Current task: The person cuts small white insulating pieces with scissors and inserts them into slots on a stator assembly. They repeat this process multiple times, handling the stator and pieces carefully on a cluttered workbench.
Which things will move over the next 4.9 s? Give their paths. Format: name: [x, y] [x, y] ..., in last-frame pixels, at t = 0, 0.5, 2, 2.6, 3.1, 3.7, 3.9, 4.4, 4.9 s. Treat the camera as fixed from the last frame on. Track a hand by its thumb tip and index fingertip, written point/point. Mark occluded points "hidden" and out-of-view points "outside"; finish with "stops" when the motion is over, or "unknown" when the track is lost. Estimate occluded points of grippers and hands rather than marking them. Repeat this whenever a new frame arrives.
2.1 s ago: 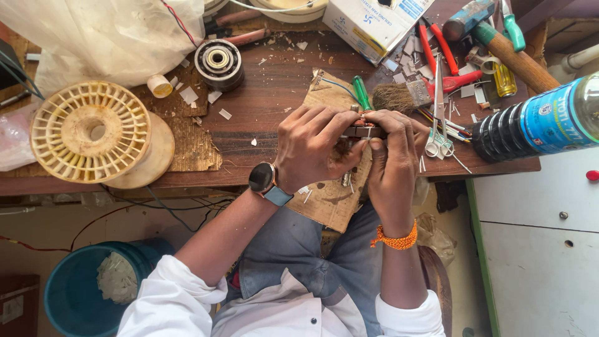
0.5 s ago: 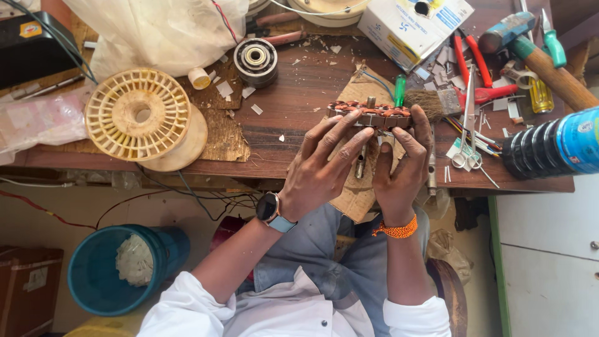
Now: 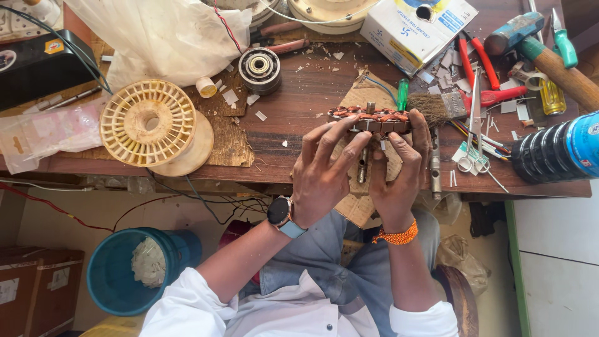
stator with copper windings and shaft: [369, 122] [365, 121] [371, 115] [374, 117] [384, 128] stops
steel scissors: [475, 129] [475, 129] [475, 129] [475, 129] [477, 129] [486, 126] [507, 120] [399, 236] [366, 246]
small white insulating piece: hidden hidden [260, 103] [265, 131] [270, 157] [252, 159] [287, 146] [357, 202] [366, 210]
narrow white insulating piece: [260, 116] [260, 116] [263, 117] [297, 144] stops
left hand: [343, 157]/[367, 133] [337, 166]/[360, 135] [273, 129]/[264, 105] [273, 117]/[265, 109] [279, 160]/[274, 153] [260, 154]/[263, 151] [281, 165]/[283, 155] [354, 194]/[359, 187] [364, 201]/[367, 196]
right hand: [384, 146]/[395, 136] [376, 148]/[386, 133] [390, 137]/[402, 121] [401, 145]/[408, 127] [471, 162]/[496, 150] [475, 163]/[498, 155] [502, 158]/[510, 144] [375, 292]/[369, 249] [353, 305]/[336, 264]

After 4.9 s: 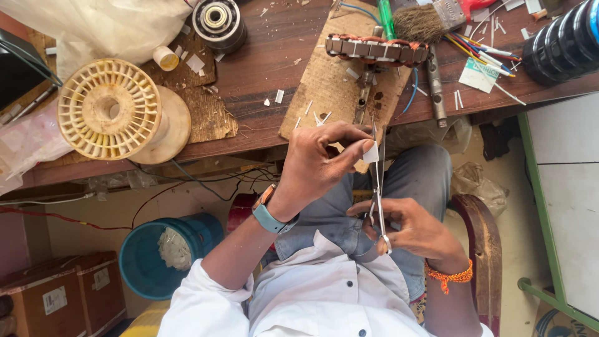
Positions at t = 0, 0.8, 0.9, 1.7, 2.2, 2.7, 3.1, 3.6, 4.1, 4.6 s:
steel scissors: [377, 192] [429, 172] [472, 161] [435, 178] [440, 145] [365, 190] [360, 188] [367, 175] [442, 184] [461, 178]
small white insulating piece: [371, 153] [359, 139] [361, 144] [379, 183] [365, 159] [349, 147] [344, 145] [333, 119] hidden hidden
left hand: [367, 143]/[369, 137] [361, 129]/[372, 125] [357, 146]/[377, 132] [370, 190]/[375, 179] [360, 159]/[364, 147] [343, 143]/[347, 136] [337, 139]/[340, 134] [313, 123]/[312, 118] [253, 145]/[252, 140] [233, 181]/[230, 173]
right hand: [375, 253]/[351, 216] [396, 224]/[382, 193] [418, 207]/[403, 166] [367, 186]/[381, 176] [376, 180]/[379, 157] [366, 251]/[344, 209] [363, 248]/[343, 211] [363, 239]/[349, 205] [418, 237]/[403, 190] [427, 208]/[426, 188]

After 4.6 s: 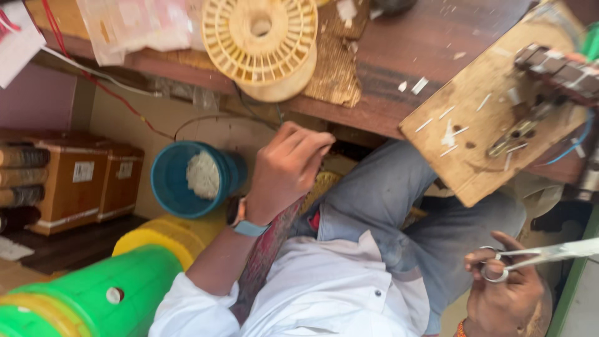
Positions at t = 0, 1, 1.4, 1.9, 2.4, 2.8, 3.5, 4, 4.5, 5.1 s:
steel scissors: [552, 253] [565, 287] [569, 283] [580, 283] [585, 287] [580, 278] [406, 234] [440, 246] [416, 245] [423, 233]
small white insulating piece: [374, 15] [374, 15] [374, 15] [374, 15] [393, 81] [373, 128] [427, 195] [435, 207] [430, 201] [434, 202]
rectangular white insulating piece: hidden hidden [364, 28] [367, 39] [371, 54] stops
left hand: [322, 151]/[326, 142] [389, 6]/outside [322, 41]/[364, 6] [400, 38]/outside [389, 118]/[383, 63] [365, 127]/[366, 117] [418, 191]/[412, 190] [425, 199]/[420, 200] stops
right hand: [494, 262]/[495, 240] [516, 275]/[513, 266] [517, 270]/[513, 261] [516, 266]/[513, 260] [522, 272]/[520, 263] [517, 268]/[517, 256] [405, 300]/[371, 244] [440, 317]/[402, 254] [425, 315]/[384, 256] [426, 304]/[400, 260]

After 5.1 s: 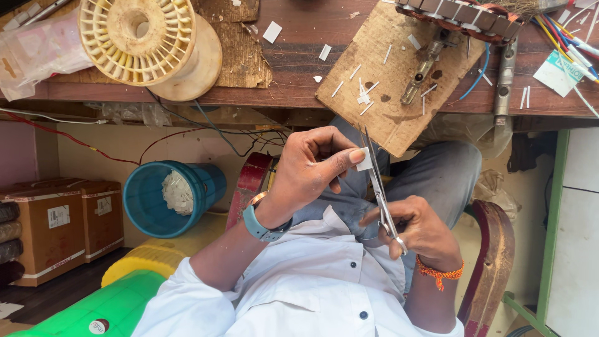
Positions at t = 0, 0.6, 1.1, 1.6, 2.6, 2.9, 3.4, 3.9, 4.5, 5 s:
steel scissors: [380, 195] [458, 174] [447, 185] [473, 190] [368, 193] [366, 193] [385, 185] [362, 189] [420, 178] [381, 178]
small white insulating piece: [363, 159] [377, 192] [383, 183] [389, 178] [363, 152] [358, 148] [351, 120] [359, 142] [344, 122] [355, 139]
left hand: [358, 155]/[356, 159] [368, 194]/[394, 149] [382, 188]/[384, 180] [377, 184]/[386, 170] [359, 145]/[361, 141] [355, 141]/[359, 136] [344, 121]/[343, 109] [351, 138]/[357, 134] [340, 122]/[346, 120] [349, 131]/[355, 120]
right hand: [391, 260]/[366, 226] [385, 190]/[393, 166] [385, 190]/[398, 177] [388, 185]/[413, 172] [359, 258]/[342, 211] [356, 250]/[347, 216] [363, 244]/[356, 200] [351, 239]/[343, 203] [380, 230]/[376, 189] [352, 224]/[353, 186]

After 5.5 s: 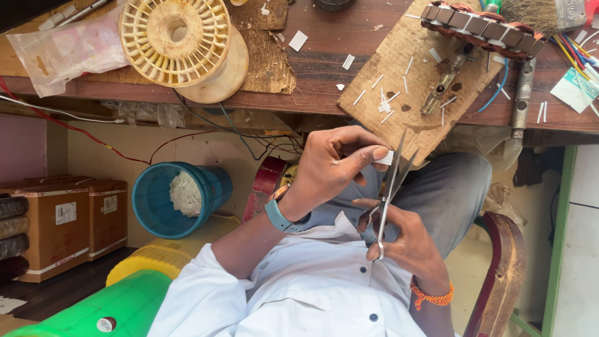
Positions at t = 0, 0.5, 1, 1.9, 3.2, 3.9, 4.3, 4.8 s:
steel scissors: [387, 201] [596, 106] [570, 42] stops
small white insulating piece: [385, 157] [380, 167] [386, 169] [409, 178] [428, 171] [417, 171] [413, 177] [405, 154]
left hand: [381, 150]/[385, 151] [372, 162]/[372, 166] [378, 168]/[375, 168] [404, 176]/[408, 172] [416, 175]/[421, 163] [409, 176]/[410, 170] [406, 173]/[407, 166] [396, 155]/[393, 146]
right hand: [362, 258]/[357, 206] [542, 160]/[575, 111] [435, 171]/[441, 147] [413, 173]/[419, 174] [420, 180]/[435, 163] [405, 169]/[425, 175] [412, 173]/[420, 169] [411, 156]/[407, 149]

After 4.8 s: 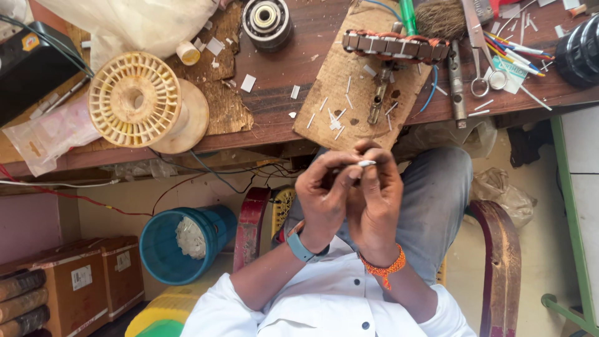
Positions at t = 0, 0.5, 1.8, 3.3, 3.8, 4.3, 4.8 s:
stator with copper windings and shaft: [395, 46] [395, 46] [395, 43] [385, 51] [379, 64] stops
small white insulating piece: [366, 164] [378, 169] [463, 124] [402, 87] [414, 55] [408, 64] [400, 59]
left hand: [357, 166]/[355, 158] [366, 190]/[370, 155] [399, 65]/[443, 24] [394, 73]/[405, 32] [390, 75]/[400, 38] [394, 74]/[402, 39] [399, 74]/[407, 38]
right hand: [371, 165]/[368, 159] [387, 167]/[383, 158] [463, 124]/[470, 123] [399, 83]/[413, 85] [418, 55]/[427, 52] [418, 62]/[417, 54] [411, 62]/[415, 52]

